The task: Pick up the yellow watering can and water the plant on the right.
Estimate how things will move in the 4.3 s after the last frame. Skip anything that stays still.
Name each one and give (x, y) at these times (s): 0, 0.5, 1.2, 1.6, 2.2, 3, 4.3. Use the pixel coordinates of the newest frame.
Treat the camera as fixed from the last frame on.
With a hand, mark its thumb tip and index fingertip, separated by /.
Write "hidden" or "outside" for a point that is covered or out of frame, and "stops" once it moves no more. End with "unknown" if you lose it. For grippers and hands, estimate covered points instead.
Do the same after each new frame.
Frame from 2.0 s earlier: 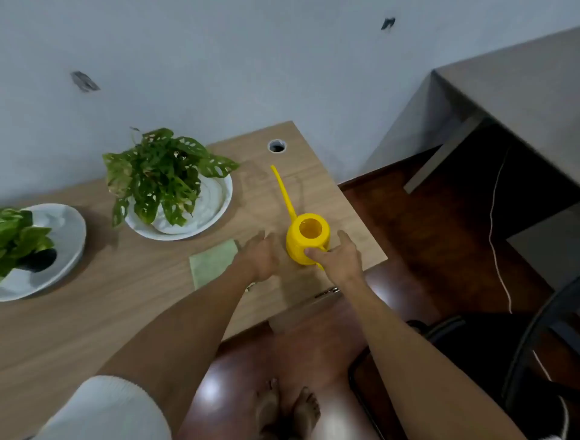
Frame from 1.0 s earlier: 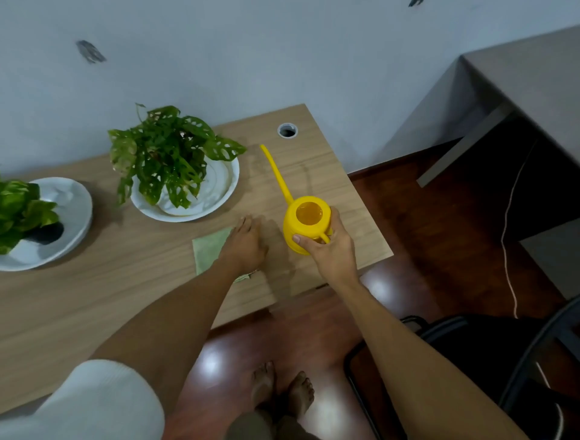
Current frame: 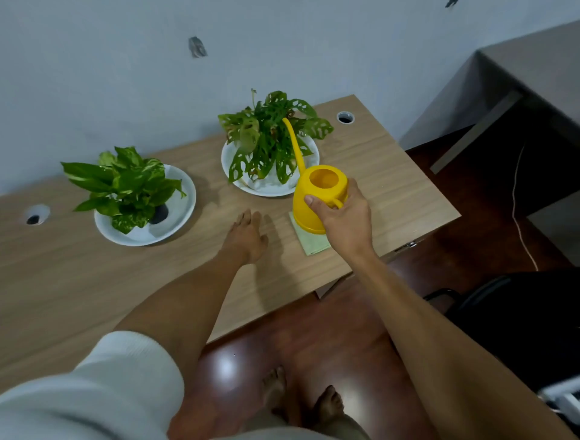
yellow watering can: (319, 198) (309, 186) (306, 166) (304, 160) (321, 153) (322, 152) (310, 146)
left hand: (264, 236)/(255, 212) (258, 249)/(249, 238) (260, 246)/(250, 226) stops
right hand: (306, 196)/(328, 187) (292, 173)/(318, 165) (281, 145)/(319, 149) (282, 137)/(322, 128) (295, 128)/(342, 111) (296, 127)/(342, 111) (285, 122)/(330, 111)

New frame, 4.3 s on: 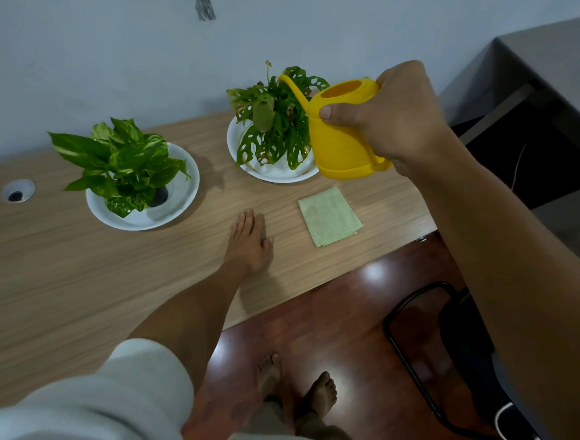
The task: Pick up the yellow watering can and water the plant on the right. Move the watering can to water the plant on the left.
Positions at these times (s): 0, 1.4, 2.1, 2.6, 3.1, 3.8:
yellow watering can: (344, 129) (258, 158) (179, 182) (185, 196) (175, 192) (183, 185)
left hand: (269, 236)/(257, 212) (212, 270)/(191, 249) (203, 273)/(182, 252) stops
right hand: (321, 99)/(368, 90) (221, 140)/(272, 121) (122, 173)/(189, 141) (136, 188)/(195, 160) (126, 185)/(181, 156) (138, 185)/(189, 150)

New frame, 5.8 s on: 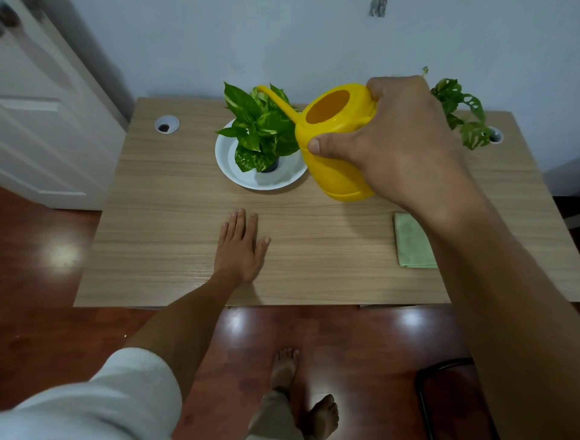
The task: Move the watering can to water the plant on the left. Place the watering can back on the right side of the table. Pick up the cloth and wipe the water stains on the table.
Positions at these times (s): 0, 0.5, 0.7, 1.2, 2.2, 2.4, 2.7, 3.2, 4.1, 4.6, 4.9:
yellow watering can: (337, 142) (349, 162) (352, 161) (340, 175) (532, 204) (530, 219) (517, 230) (513, 231) (522, 232) stops
light green folded cloth: (415, 242) (415, 242) (415, 242) (415, 242) (415, 242) (415, 242) (415, 242) (415, 242) (420, 241) (424, 244) (425, 223)
left hand: (264, 236)/(251, 213) (265, 236)/(251, 213) (264, 236)/(251, 214) (284, 235)/(271, 211) (474, 236)/(454, 208) (499, 237)/(472, 209) (504, 240)/(474, 216) (489, 241)/(469, 217) (411, 228)/(409, 224) (413, 226)/(410, 221) (415, 213)/(415, 207)
right hand: (306, 137)/(355, 118) (319, 158)/(361, 124) (323, 157)/(362, 132) (335, 167)/(360, 153) outside (579, 226)/outside (558, 235)/(579, 220) (553, 234)/(570, 221) (445, 231)/(441, 209) (442, 233)/(439, 222) (450, 219)/(443, 212)

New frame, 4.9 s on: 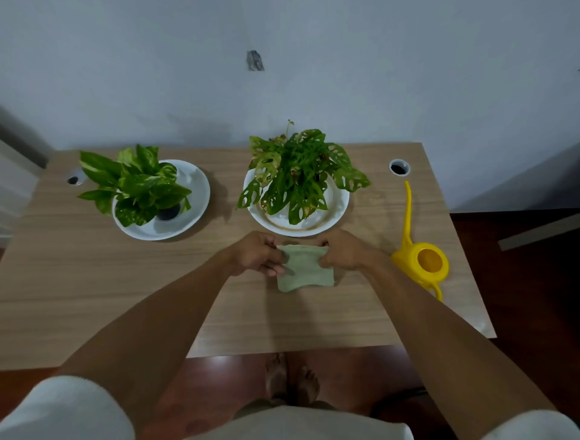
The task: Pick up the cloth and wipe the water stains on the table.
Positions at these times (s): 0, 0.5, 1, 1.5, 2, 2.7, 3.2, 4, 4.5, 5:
light green folded cloth: (305, 268) (294, 270) (290, 267) (266, 249) (227, 208) (243, 240) (226, 173) (212, 238) (225, 191) (203, 238)
left hand: (285, 262)/(285, 256) (276, 296)/(276, 289) (234, 273)/(217, 248) (202, 275)/(187, 249) (197, 276)/(184, 249) (189, 268)/(173, 244) (185, 270)/(166, 248) (179, 271)/(167, 248) (167, 280)/(153, 257) (158, 280)/(150, 258)
right hand: (324, 265)/(318, 257) (306, 303)/(306, 287) (273, 278)/(289, 256) (245, 263)/(267, 242) (217, 222)/(229, 203) (234, 255)/(240, 232) (215, 185)/(227, 171) (201, 253)/(205, 233) (211, 204)/(220, 188) (187, 253)/(197, 232)

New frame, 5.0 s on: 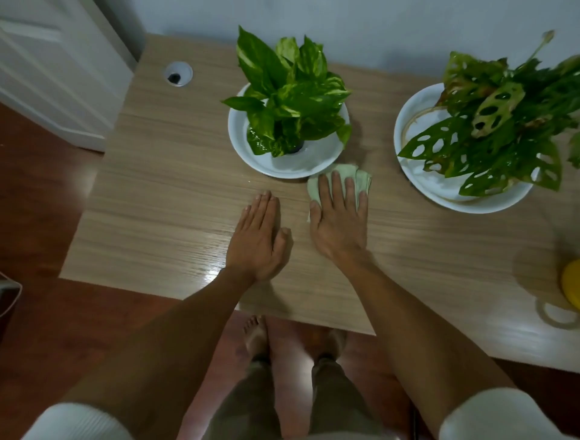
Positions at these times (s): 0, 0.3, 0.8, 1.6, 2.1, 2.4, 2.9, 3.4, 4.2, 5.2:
light green folded cloth: (339, 188) (269, 199) (271, 202) (204, 122) (212, 161) (222, 178) (215, 86) (164, 161) (179, 224) (281, 258)
left hand: (282, 228)/(271, 198) (207, 215)/(200, 185) (181, 209)/(169, 181) (161, 195)/(149, 168) (160, 194)/(148, 168) (159, 194)/(147, 168) (162, 194)/(149, 168) (136, 196)/(122, 168) (108, 233)/(97, 206) (205, 226)/(206, 197)
right hand: (317, 202)/(327, 178) (247, 213)/(258, 186) (258, 222)/(263, 197) (187, 138)/(202, 117) (198, 182)/(207, 159) (207, 200)/(213, 174) (193, 100)/(208, 78) (155, 187)/(148, 165) (178, 255)/(167, 232) (276, 288)/(266, 259)

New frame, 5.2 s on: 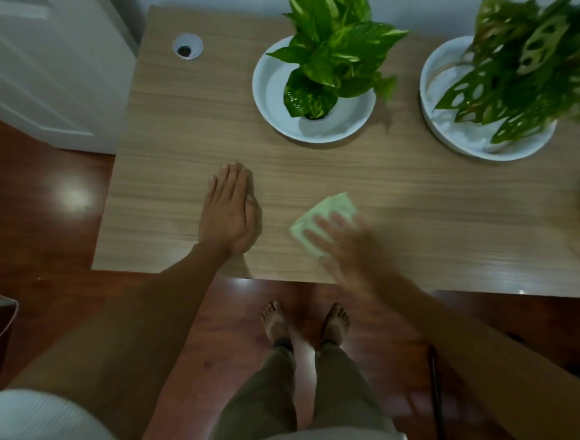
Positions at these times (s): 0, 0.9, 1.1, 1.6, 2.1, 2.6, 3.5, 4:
light green folded cloth: (325, 223) (373, 234) (442, 175) (505, 187) (563, 174) (515, 239) (553, 228) (524, 232)
left hand: (246, 197)/(241, 169) (287, 204)/(278, 172) (328, 201)/(320, 168) (420, 219)/(404, 187) (442, 214)/(426, 184) (442, 214)/(425, 184) (535, 211)/(520, 203) (510, 215)/(496, 222)
right hand: (323, 254)/(309, 227) (373, 267)/(359, 241) (425, 192)/(421, 164) (489, 204)/(483, 174) (539, 182)/(539, 159) (499, 268)/(492, 236) outside/(560, 211) (537, 228)/(558, 232)

